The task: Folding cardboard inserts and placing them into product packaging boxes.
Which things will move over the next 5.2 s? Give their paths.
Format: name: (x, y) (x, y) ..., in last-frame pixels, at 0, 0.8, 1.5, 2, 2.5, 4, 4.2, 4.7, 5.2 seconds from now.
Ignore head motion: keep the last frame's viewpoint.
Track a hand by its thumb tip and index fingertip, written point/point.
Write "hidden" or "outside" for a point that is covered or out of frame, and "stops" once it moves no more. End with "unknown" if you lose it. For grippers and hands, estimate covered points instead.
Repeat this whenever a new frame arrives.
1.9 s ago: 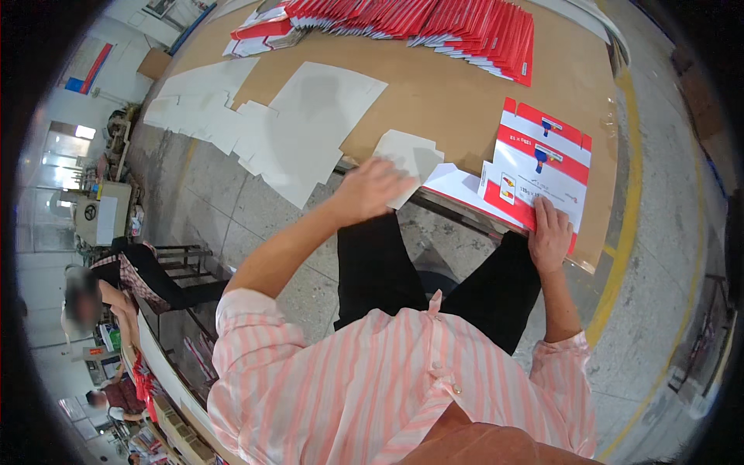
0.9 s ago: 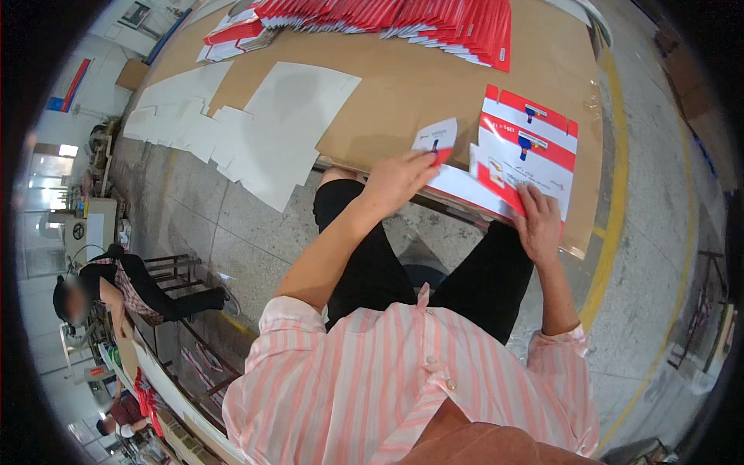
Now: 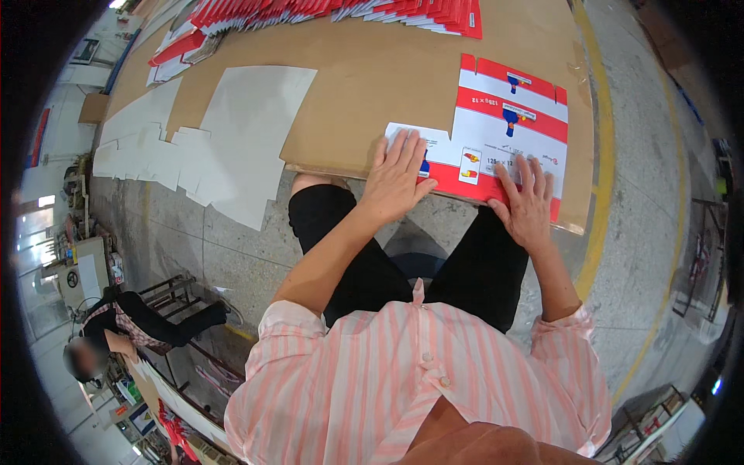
red and white cardboard box blank: (498, 145) (501, 140) (520, 128) (477, 25) hidden hidden hidden hidden hidden
red and white cardboard box blank: (236, 142) (236, 142) (236, 142) (237, 140) (290, 109) (483, 146) (507, 158) (483, 138) (472, 132)
left hand: (433, 185)/(421, 144) (442, 160)/(445, 133) (270, 214)/(253, 180) (260, 231)/(245, 198) (312, 197)/(312, 191) (443, 166)/(450, 153) (492, 185)/(502, 174) (457, 205)/(451, 192) (376, 162)/(361, 149)
right hand: (490, 200)/(501, 169) (490, 198)/(504, 168) (604, 165)/(601, 144) (479, 18)/(483, 14) (442, 150)/(426, 127) (582, 208)/(599, 193) (605, 191)/(617, 181) (517, 183)/(517, 153) (506, 184)/(505, 156)

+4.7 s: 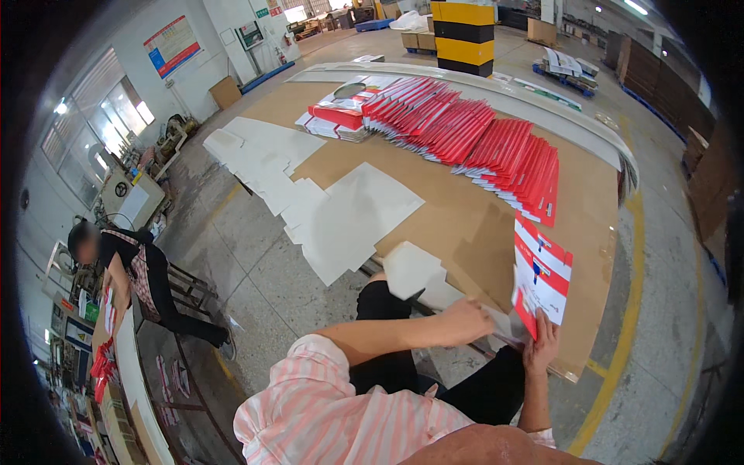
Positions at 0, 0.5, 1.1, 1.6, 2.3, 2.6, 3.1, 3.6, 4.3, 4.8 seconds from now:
red and white cardboard box blank: (517, 296) (511, 291) (520, 300) (517, 295) (519, 298) (521, 298) (536, 317) (589, 246) hidden hidden
red and white cardboard box blank: (342, 219) (342, 219) (342, 219) (342, 219) (342, 219) (342, 219) (342, 219) (342, 219) (340, 191) (485, 291)
left hand: (482, 338)/(481, 328) (437, 288)/(430, 274) (414, 278)/(418, 264) (405, 254)/(412, 262) (465, 318)/(472, 295) (471, 313)/(479, 290) (464, 328)/(477, 315) (332, 287)/(337, 254) (315, 230)/(315, 224) (431, 306)/(445, 289)
right hand: (532, 333)/(539, 309) (523, 334)/(529, 311) (527, 340)/(533, 319) (530, 339)/(537, 314) (503, 341)/(518, 320) (504, 340)/(521, 319) (498, 361)/(499, 354) (624, 270)/(624, 257) (530, 251)/(532, 238) (540, 362)/(543, 350)

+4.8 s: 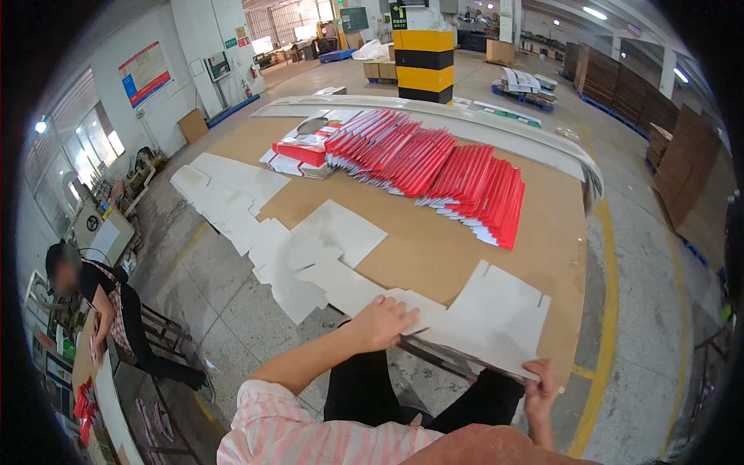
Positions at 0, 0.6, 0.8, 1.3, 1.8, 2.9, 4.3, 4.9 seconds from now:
red and white cardboard box blank: (459, 320) (489, 314) (494, 309) (509, 325) (488, 313) (489, 314) (496, 324) (525, 333)
left hand: (407, 341)/(419, 323) (472, 344)/(472, 335) (487, 340)/(488, 328) (473, 341)/(478, 335) (458, 372)/(464, 362) (379, 316)/(385, 296) (445, 339)/(450, 314) (424, 350)/(434, 330)
right hand: (523, 380)/(525, 368) (546, 369)/(559, 351) (539, 357)/(556, 336) (586, 364)/(605, 356) (502, 353)/(504, 327) (501, 356)/(503, 333) (476, 358)/(493, 334) (508, 389)/(510, 378)

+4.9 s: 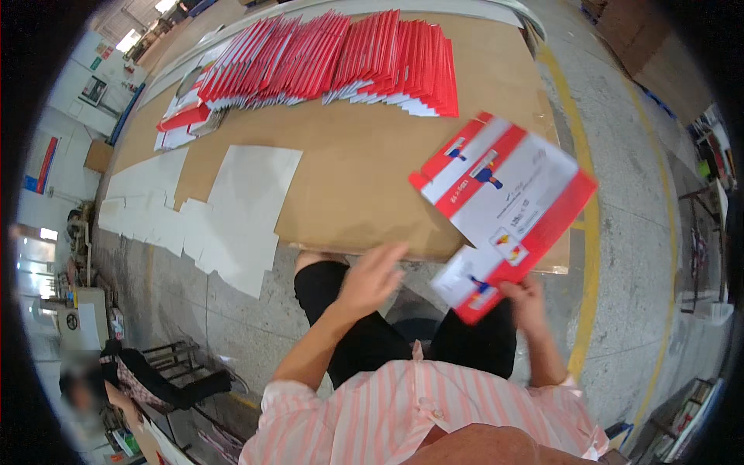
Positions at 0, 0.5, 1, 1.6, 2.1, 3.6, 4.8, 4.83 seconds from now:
red and white cardboard box blank: (506, 209) (498, 94) hidden hidden hidden hidden hidden hidden
red and white cardboard box blank: (232, 215) (232, 215) (211, 222) (422, 234) (448, 214) (459, 194) (452, 199) (454, 198)
left hand: (395, 271)/(397, 245) (261, 299)/(243, 266) (213, 261)/(211, 251) (379, 285)/(376, 259) (451, 252)/(452, 240) (431, 229)/(431, 209) (332, 246)/(329, 249) (333, 250)/(333, 258)
right hand: (506, 284)/(504, 269) (525, 112)/(522, 101) (491, 129)/(495, 115) (540, 281)/(544, 273) (542, 254)/(551, 230) (491, 243)/(490, 216) (490, 244)/(482, 215) (490, 243)/(483, 215)

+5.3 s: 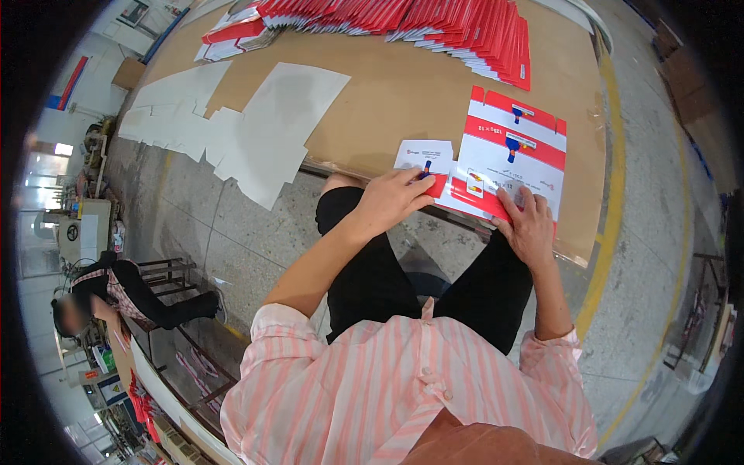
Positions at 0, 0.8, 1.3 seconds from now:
red and white cardboard box blank: (498, 165) (500, 168) (539, 189)
left hand: (430, 199)/(426, 182) (446, 182)/(453, 164) (286, 197)/(279, 157)
right hand: (495, 220)/(504, 191) (467, 254)/(474, 234) (607, 224)/(607, 203)

